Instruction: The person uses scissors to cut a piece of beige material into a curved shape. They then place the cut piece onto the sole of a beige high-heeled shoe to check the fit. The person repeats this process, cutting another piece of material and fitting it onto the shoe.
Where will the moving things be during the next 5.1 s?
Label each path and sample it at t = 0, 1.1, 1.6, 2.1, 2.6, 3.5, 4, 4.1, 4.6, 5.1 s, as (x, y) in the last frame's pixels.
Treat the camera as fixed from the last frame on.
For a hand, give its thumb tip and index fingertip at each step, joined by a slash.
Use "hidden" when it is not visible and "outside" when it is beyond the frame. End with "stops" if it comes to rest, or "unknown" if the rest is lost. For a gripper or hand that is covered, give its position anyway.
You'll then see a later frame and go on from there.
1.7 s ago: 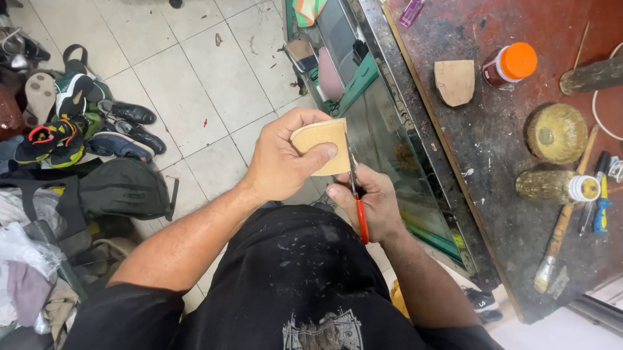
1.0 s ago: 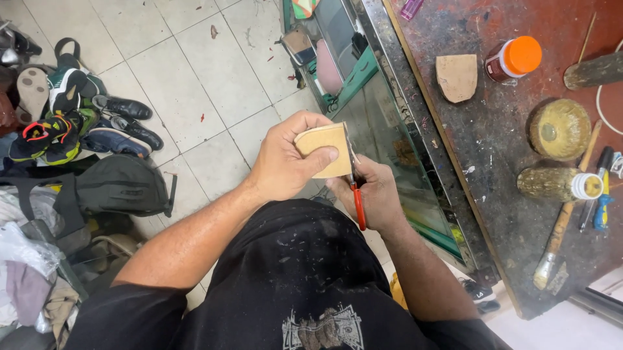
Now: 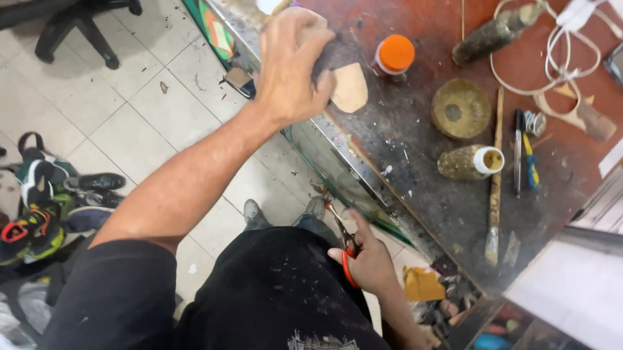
red-handled scissors: (347, 243) (313, 188) (279, 207) (254, 212) (255, 208) (263, 206) (269, 208) (270, 209) (276, 209) (275, 212)
beige heel piece: (311, 19) (261, 48) stops
beige heel piece: (349, 87) (278, 163) (230, 195) (197, 149) (197, 156) (200, 158) (198, 166) (199, 167) (211, 177) (215, 180)
left hand: (325, 71)/(326, 36) (282, 163)/(283, 127) (241, 201)/(250, 171) (212, 158)/(187, 113) (214, 163)/(188, 118) (217, 167)/(193, 124) (217, 176)/(195, 133) (217, 177)/(194, 132) (228, 184)/(209, 140) (229, 186)/(214, 145)
right hand: (329, 253)/(350, 208) (294, 194)/(301, 156) (294, 205)/(258, 183) (244, 228)/(241, 197) (238, 224)/(239, 194) (246, 222)/(247, 194) (246, 219)/(252, 201) (246, 218)/(254, 200) (248, 217)/(256, 199) (248, 215)/(257, 207)

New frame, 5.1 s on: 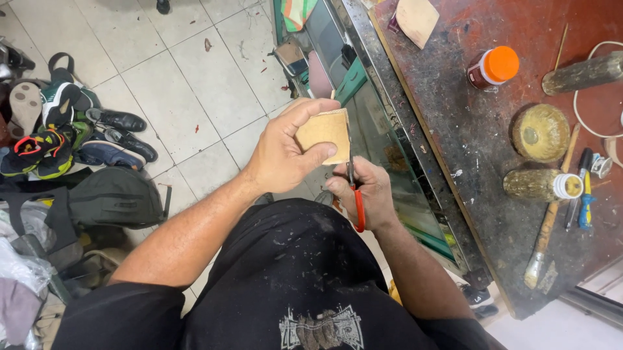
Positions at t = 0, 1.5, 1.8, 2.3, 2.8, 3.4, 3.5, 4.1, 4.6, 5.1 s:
red-handled scissors: (353, 185) (419, 180) (361, 153) (351, 159) (348, 157) (340, 194) stops
beige heel piece: (324, 136) (296, 121) (331, 144) (313, 158) stops
left hand: (333, 147)/(334, 103) (304, 131)/(290, 97) (331, 155)/(332, 155) (253, 109)/(252, 103) (313, 149)/(315, 140) (319, 153)/(319, 145) stops
right hand: (328, 180)/(336, 176) (395, 174)/(425, 146) (341, 148)/(353, 136) (329, 160)/(348, 139) (322, 155)/(339, 138) (317, 204)/(337, 180) (319, 201)/(337, 182) (317, 198)/(338, 186) (322, 186)/(336, 185) (312, 190)/(333, 183)

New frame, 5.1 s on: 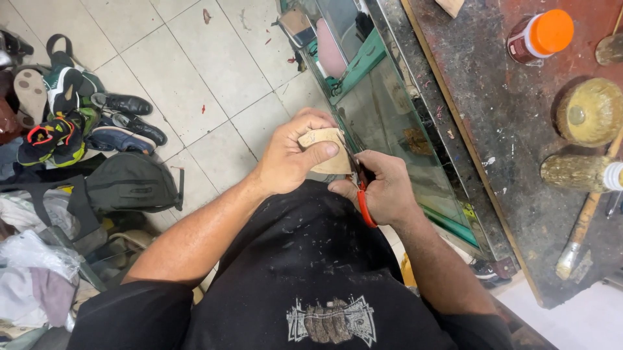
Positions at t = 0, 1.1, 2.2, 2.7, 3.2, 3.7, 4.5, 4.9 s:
red-handled scissors: (359, 183) (498, 144) stops
beige heel piece: (326, 151) (318, 143) (304, 111) (277, 124) (282, 80) outside outside outside
left hand: (338, 147)/(334, 138) (314, 107)/(327, 121) (270, 126)/(275, 102) (270, 127)/(275, 124) (287, 70)/(287, 68) outside outside outside
right hand: (329, 184)/(352, 175) (322, 165)/(318, 122) (330, 117)/(305, 98) (283, 167)/(275, 126) (277, 90)/(279, 58) outside outside outside

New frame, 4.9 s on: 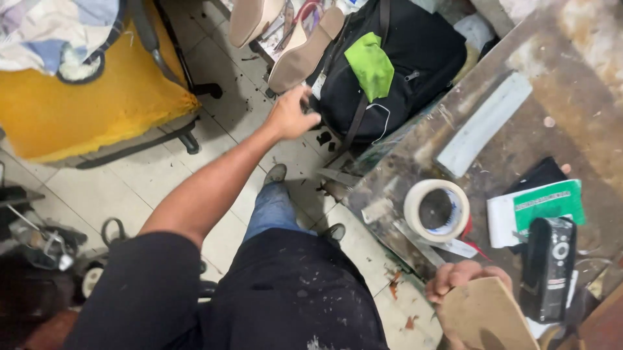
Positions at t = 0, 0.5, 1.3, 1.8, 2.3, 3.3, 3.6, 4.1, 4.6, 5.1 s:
beige heel piece: (484, 316) (458, 300) (421, 278) (391, 333) outside outside outside outside outside outside
beige slingback sandal: (306, 53) (312, 43) (274, 109) (297, 242) (322, 272) (451, 202) (421, 205) stops
left hand: (316, 117)/(311, 92) (310, 56)/(295, 21) (272, 134)/(263, 106) (286, 289)/(287, 254) (300, 320)/(315, 282) (471, 208)/(500, 181) outside outside outside outside
right hand: (489, 321)/(487, 277) (488, 284)/(467, 264) (388, 286)/(452, 244) outside/(415, 341) outside outside outside outside outside outside

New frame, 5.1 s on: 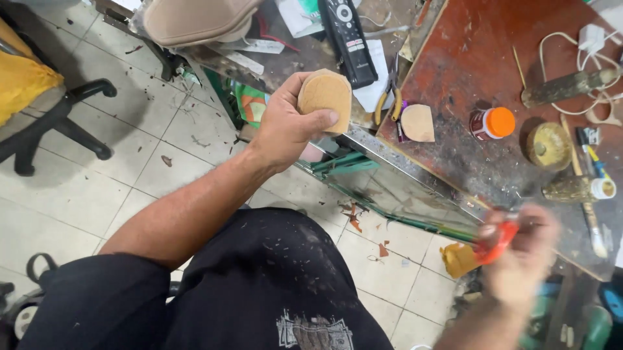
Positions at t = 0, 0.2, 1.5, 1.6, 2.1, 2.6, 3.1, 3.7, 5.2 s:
red-handled scissors: (496, 238) (346, 202) (310, 197) (315, 198) (327, 197) (336, 201) (344, 210) (350, 218) (343, 224)
beige heel piece: (325, 101) (314, 95) (290, 125) (298, 129) (306, 141) (309, 156) (309, 164) (309, 175) (315, 172)
left hand: (338, 117)/(329, 83) (322, 110)/(314, 72) (299, 141)/(293, 99) (305, 149)/(300, 107) (313, 155)/(310, 118) (318, 172)/(321, 135) (311, 178)/(323, 143) (306, 189)/(325, 158) (315, 192)/(320, 156)
right hand: (488, 228)/(522, 214) (328, 219)/(341, 181) (289, 191)/(302, 180) (295, 187)/(305, 178) (304, 187)/(315, 182) (310, 189)/(323, 191) (316, 203)/(325, 197) (320, 215)/(331, 204) (316, 221)/(325, 215)

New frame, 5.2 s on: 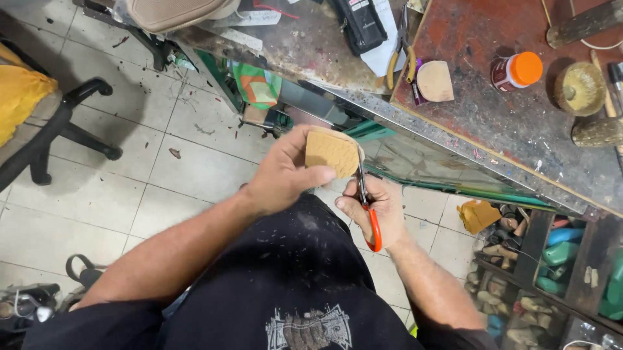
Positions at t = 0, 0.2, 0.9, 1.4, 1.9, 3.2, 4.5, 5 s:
red-handled scissors: (366, 202) (366, 202) (377, 209) (377, 211) (381, 212) (375, 204) (367, 214) (385, 203)
beige heel piece: (333, 153) (332, 155) (337, 157) (338, 163) (338, 167) (326, 150) (338, 180) (343, 173)
left hand: (336, 173)/(336, 136) (336, 167)/(337, 147) (335, 169)/(341, 150) (336, 173)/(344, 158) (332, 177)/(330, 168) (317, 158)/(331, 141) (329, 184)/(335, 177) (333, 176)/(340, 169)
right hand: (337, 201)/(345, 194) (337, 201)/(344, 187) (346, 207)/(352, 196) (350, 211)/(352, 198) (354, 223)/(360, 210) (373, 215)/(351, 202) (343, 217)/(353, 216) (359, 204)/(372, 201)

